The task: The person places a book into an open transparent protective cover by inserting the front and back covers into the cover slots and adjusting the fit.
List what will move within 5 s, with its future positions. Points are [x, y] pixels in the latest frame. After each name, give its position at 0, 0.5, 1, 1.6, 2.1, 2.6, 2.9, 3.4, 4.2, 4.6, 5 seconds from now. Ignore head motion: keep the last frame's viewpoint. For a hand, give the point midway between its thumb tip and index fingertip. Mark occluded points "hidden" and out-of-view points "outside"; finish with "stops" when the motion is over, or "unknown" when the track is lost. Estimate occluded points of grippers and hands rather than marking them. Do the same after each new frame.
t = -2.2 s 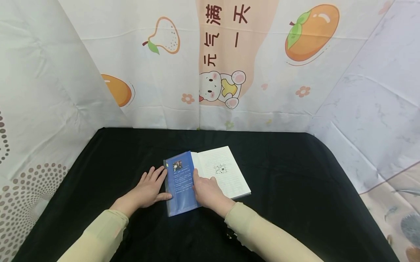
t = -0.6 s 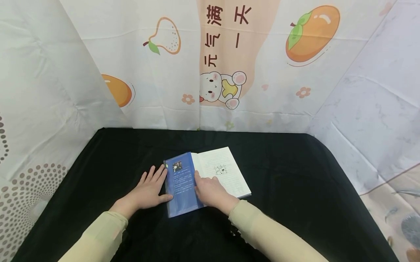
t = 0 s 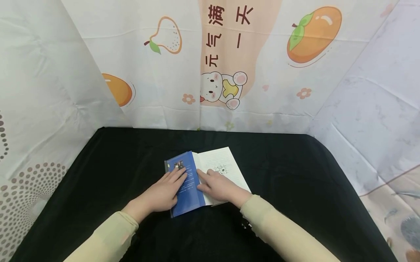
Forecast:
blue paperback book: [205, 175] [204, 176] [204, 175] [200, 176] [193, 176] [189, 174] stops
transparent plastic book cover: [169, 172] [169, 172] [168, 176] [163, 171] [159, 167] [158, 163] [155, 168] [216, 202] stops
left hand: [186, 185] [208, 199] [207, 204] [195, 197] [184, 192] [181, 194] [193, 195] [213, 199] [219, 198] stops
right hand: [201, 179] [214, 181] [227, 182] [240, 184] unknown

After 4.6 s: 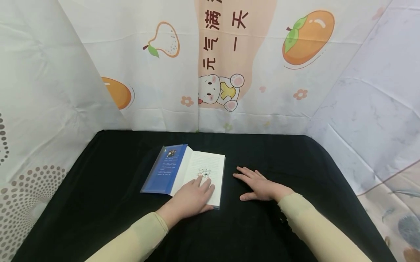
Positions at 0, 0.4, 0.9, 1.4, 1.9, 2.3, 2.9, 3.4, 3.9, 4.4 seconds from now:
left hand: [217, 199] [217, 200] [217, 196] [216, 193] [216, 186] [217, 186] [216, 185] [215, 183] [211, 179] [207, 175]

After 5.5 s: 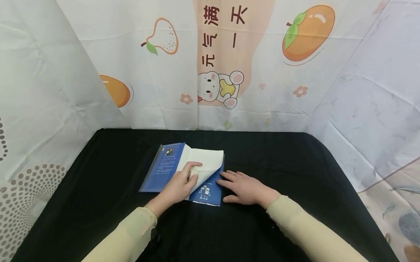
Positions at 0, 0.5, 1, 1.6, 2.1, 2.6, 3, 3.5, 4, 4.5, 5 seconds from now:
left hand: [204, 171] [203, 170] [202, 170] [200, 170] [202, 172] [200, 172] [196, 171] [191, 170] [184, 169] [180, 168] [173, 167]
right hand: [224, 192] [219, 194] stops

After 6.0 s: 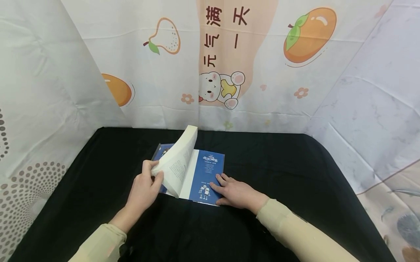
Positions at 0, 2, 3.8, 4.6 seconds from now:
left hand: [162, 168] [148, 174] [144, 179] [144, 181]

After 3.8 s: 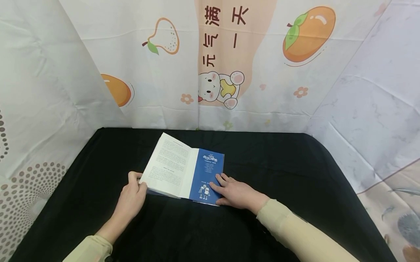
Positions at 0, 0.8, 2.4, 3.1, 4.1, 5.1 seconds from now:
left hand: [144, 179] [143, 182] [146, 191] [166, 184] [201, 192] [198, 188]

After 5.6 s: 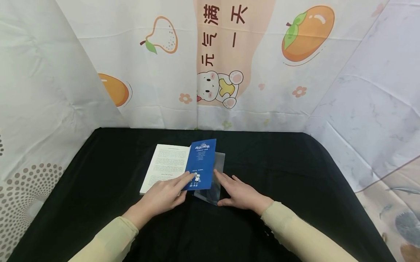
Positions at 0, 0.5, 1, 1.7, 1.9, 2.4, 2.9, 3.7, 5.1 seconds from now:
transparent plastic book cover: [211, 184] [207, 177] [208, 177] [211, 174] [211, 174] hidden hidden [215, 174] hidden
left hand: [194, 185] [188, 177] [189, 178] [195, 182] [196, 183] [197, 187] [197, 189] stops

